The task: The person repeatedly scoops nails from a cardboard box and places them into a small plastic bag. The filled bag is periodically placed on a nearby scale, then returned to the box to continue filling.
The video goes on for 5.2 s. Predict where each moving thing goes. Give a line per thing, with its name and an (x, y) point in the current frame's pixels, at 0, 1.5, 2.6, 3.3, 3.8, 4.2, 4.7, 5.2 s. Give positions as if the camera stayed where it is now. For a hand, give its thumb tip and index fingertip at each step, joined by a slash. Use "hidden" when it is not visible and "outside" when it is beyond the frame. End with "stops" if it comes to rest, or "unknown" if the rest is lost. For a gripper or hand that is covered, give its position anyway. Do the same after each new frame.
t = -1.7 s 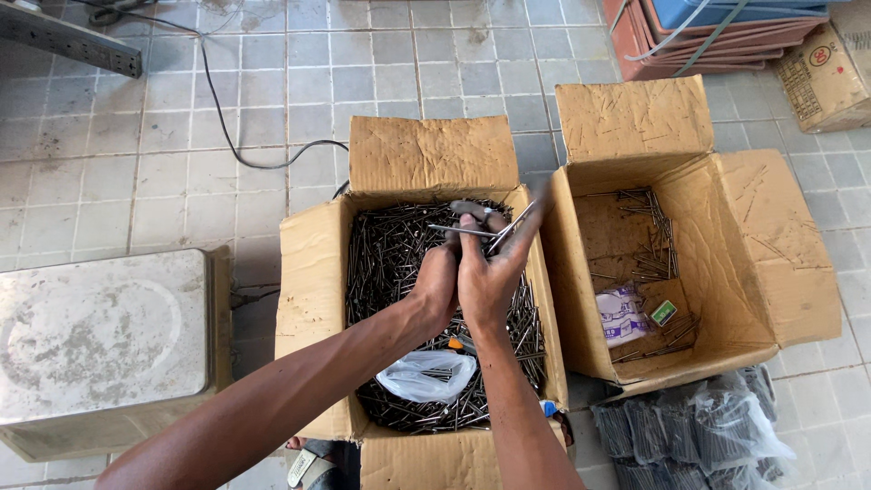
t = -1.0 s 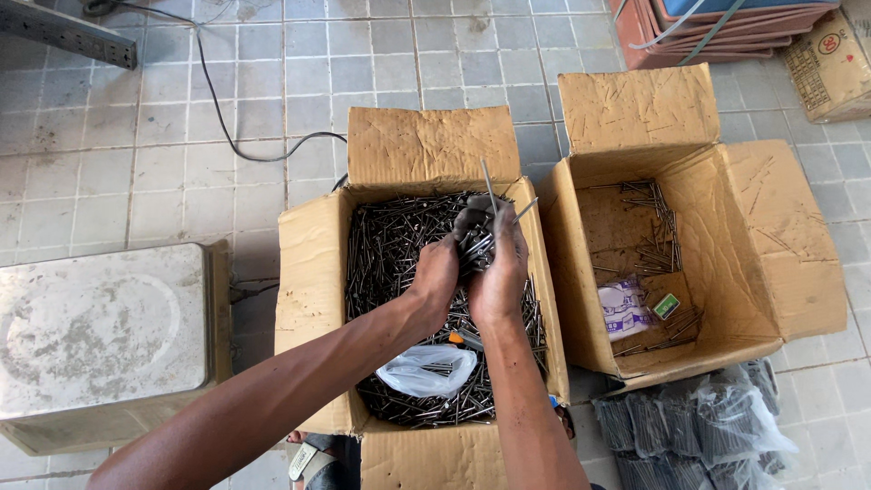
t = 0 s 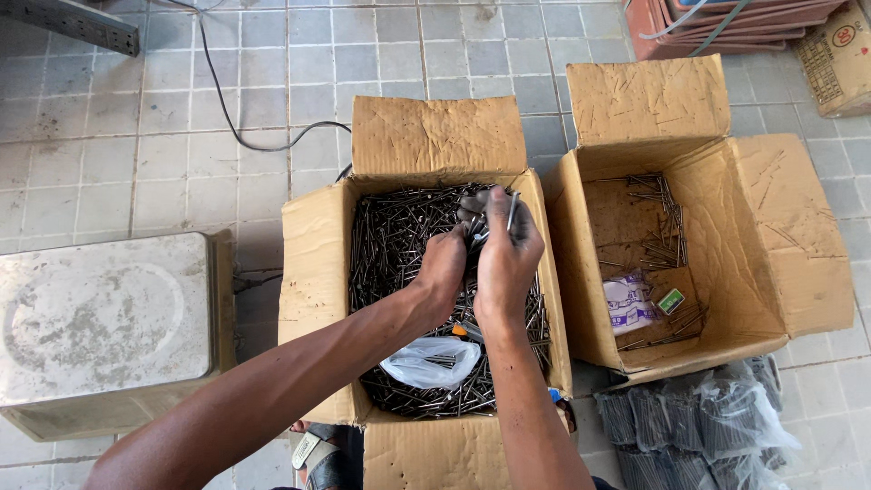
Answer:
bunch of steel nails: (480, 231) (483, 260) (472, 251) (476, 272) (504, 255) (488, 263) stops
left hand: (475, 229)/(491, 247) (510, 276)/(481, 250) (493, 259)/(460, 249) (441, 253)/(461, 278) (448, 253)/(461, 262) (450, 259)/(473, 285) (475, 262)/(477, 286) (470, 245)/(491, 267)
right hand: (496, 193)/(479, 202) (501, 241)/(493, 242) (522, 231)/(498, 234) (507, 223)/(498, 239) (493, 240)/(491, 245) (478, 232)/(507, 213) (470, 243)/(487, 239) (475, 239)/(491, 232)

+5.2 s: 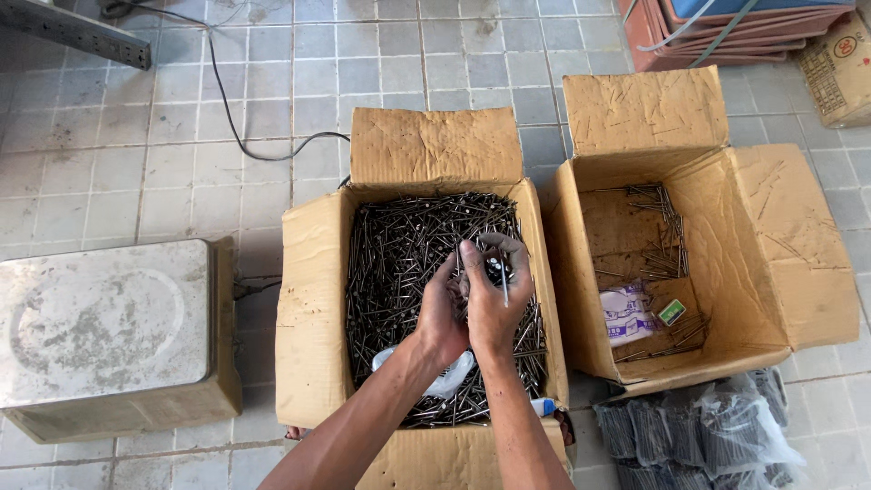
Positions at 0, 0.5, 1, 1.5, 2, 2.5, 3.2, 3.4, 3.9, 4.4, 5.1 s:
small translucent plastic bag: (435, 374) (435, 374) (435, 374) (435, 374) (435, 374) (435, 374) (413, 389) (405, 379) (393, 387) (393, 380) (409, 372)
bunch of steel nails: (483, 272) (469, 270) (474, 262) (504, 266) (486, 275) (483, 278) (424, 344) (424, 361) (415, 352) (410, 372) hidden
left hand: (462, 255)/(482, 277) (457, 258)/(480, 261) (463, 261)/(484, 263) (453, 252)/(486, 270) (454, 243)/(489, 262) (453, 254)/(487, 273) (409, 375)/(405, 362) (405, 359)/(406, 339) (401, 376)/(394, 350) (390, 359)/(390, 353) (399, 371)/(403, 365)
right hand: (464, 249)/(480, 242) (450, 250)/(470, 239) (470, 252)/(497, 235) (477, 242)/(544, 211) (458, 256)/(452, 276) (459, 261)/(448, 286) (398, 351)/(407, 369) (405, 376)/(412, 373) (386, 348)/(388, 369) (400, 383)/(403, 377) (417, 371)/(429, 380)

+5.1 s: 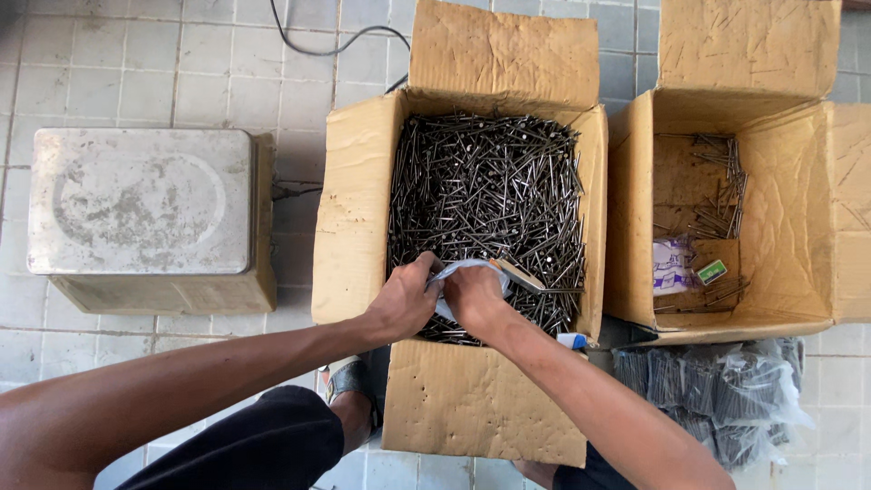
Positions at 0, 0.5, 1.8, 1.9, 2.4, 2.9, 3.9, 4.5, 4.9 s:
small translucent plastic bag: (465, 283) (464, 290) (475, 295) (475, 296) (465, 293) (466, 307) (468, 294) (457, 291) (457, 291)
left hand: (439, 287)/(443, 282) (446, 295)/(448, 283) (442, 300)/(440, 292) (439, 297)/(439, 288) (427, 288)/(433, 274) (435, 302)/(436, 290) (440, 292)/(431, 285) (435, 256)/(423, 265) (421, 233)/(416, 242)
right hand: (449, 292)/(458, 302) (454, 293)/(462, 303) (512, 307)/(509, 298) (515, 308)/(510, 298) (494, 314)/(491, 321) (502, 318)/(494, 313) (511, 300)/(508, 290) (412, 178)/(431, 143) (408, 186)/(433, 151)

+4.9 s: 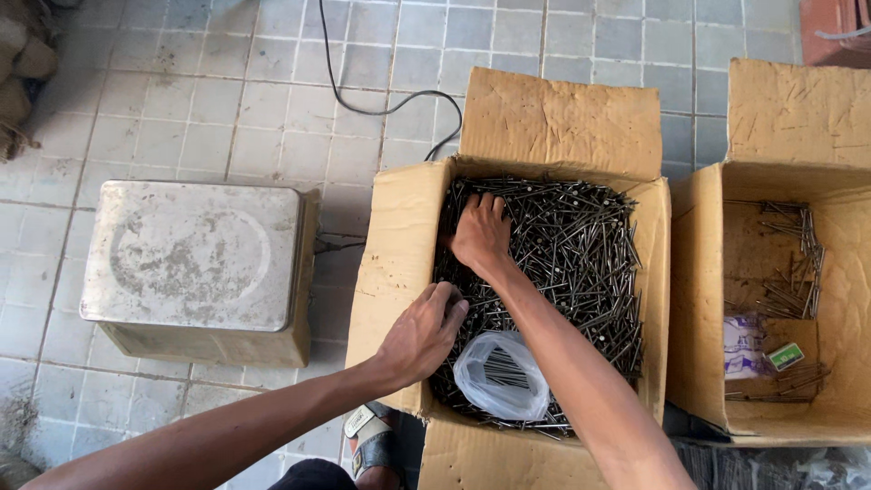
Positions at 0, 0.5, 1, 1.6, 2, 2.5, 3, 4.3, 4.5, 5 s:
bunch of steel nails: hidden hidden hidden (492, 209) (547, 230) (536, 260) (524, 264) (582, 274) stops
left hand: (467, 308)/(460, 313) (465, 304)/(461, 316) (456, 297)/(455, 306) (458, 294)/(456, 303) (470, 274)/(473, 279) (521, 239)/(518, 237) (525, 228)/(522, 231) (552, 253)/(579, 271) (558, 246)/(580, 270) (552, 254)/(574, 266)
right hand: (451, 244)/(478, 210) (467, 231)/(469, 211) (470, 227)/(471, 226) (475, 234)/(492, 222) (552, 240)/(554, 251) (527, 288)/(516, 277) (503, 292)/(529, 260) (555, 253)/(562, 262) (560, 251)/(574, 260) (627, 246)/(609, 227)

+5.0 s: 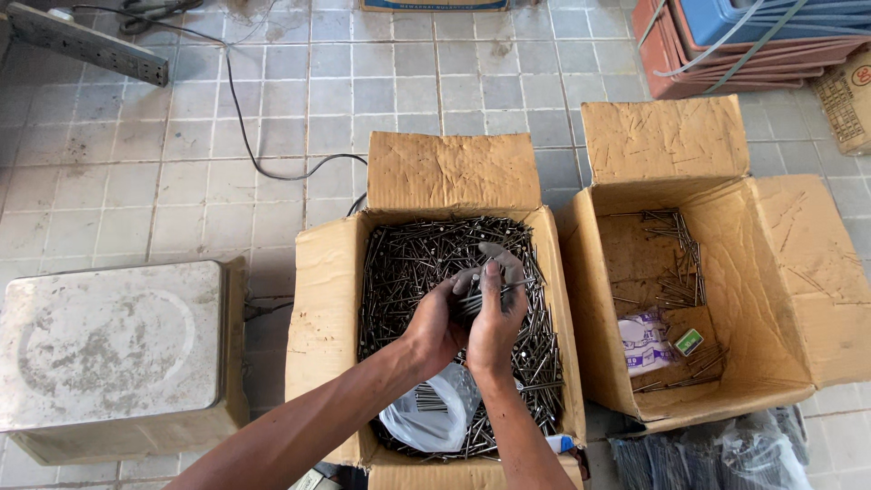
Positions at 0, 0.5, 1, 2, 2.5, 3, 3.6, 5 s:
bunch of steel nails: (479, 294) (481, 286) (470, 305) (485, 311) (487, 296) (501, 315) (509, 312) hidden
left hand: (458, 284)/(479, 291) (458, 287)/(477, 300) (447, 283)/(477, 297) (464, 281)/(483, 310) (462, 285)/(483, 304) (470, 285)/(475, 320) (454, 293)/(492, 326) (412, 408)/(411, 390)
right hand: (497, 269)/(484, 255) (481, 277)/(483, 275) (496, 258)/(484, 284) (471, 279)/(481, 284) (452, 286)/(476, 281) (457, 304)/(474, 302) (498, 284)/(493, 300) (441, 402)/(433, 399)

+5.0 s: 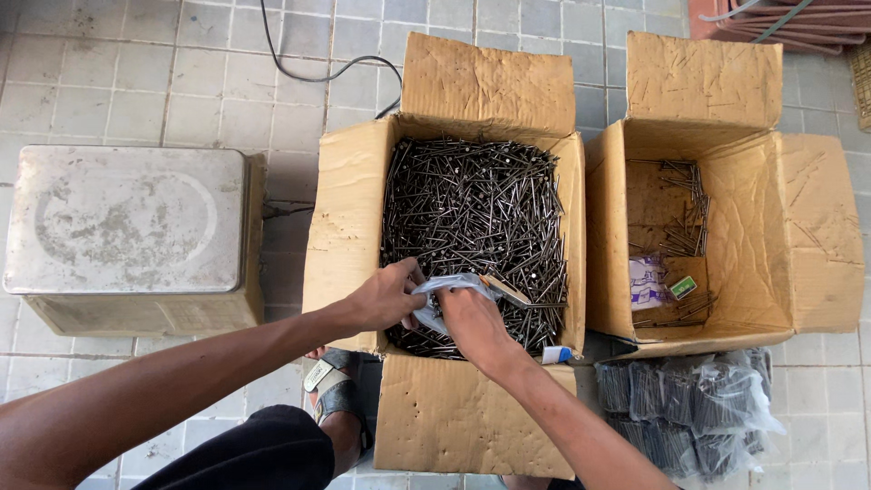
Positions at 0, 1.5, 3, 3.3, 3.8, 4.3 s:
small translucent plastic bag: (446, 299) (471, 306) (65, 259) (68, 240) (62, 234) (62, 234)
bunch of steel nails: hidden (467, 301) (91, 270) (92, 254) (55, 267) (55, 267)
left hand: (428, 309)/(426, 295) (445, 303)/(441, 291) (22, 248)/(31, 243) (15, 226)/(25, 222) outside outside
right hand: (451, 312)/(443, 309) (496, 304)/(499, 308) (126, 235)/(143, 243) (129, 220)/(146, 223) (93, 248)/(135, 221) (230, 261)/(242, 246)

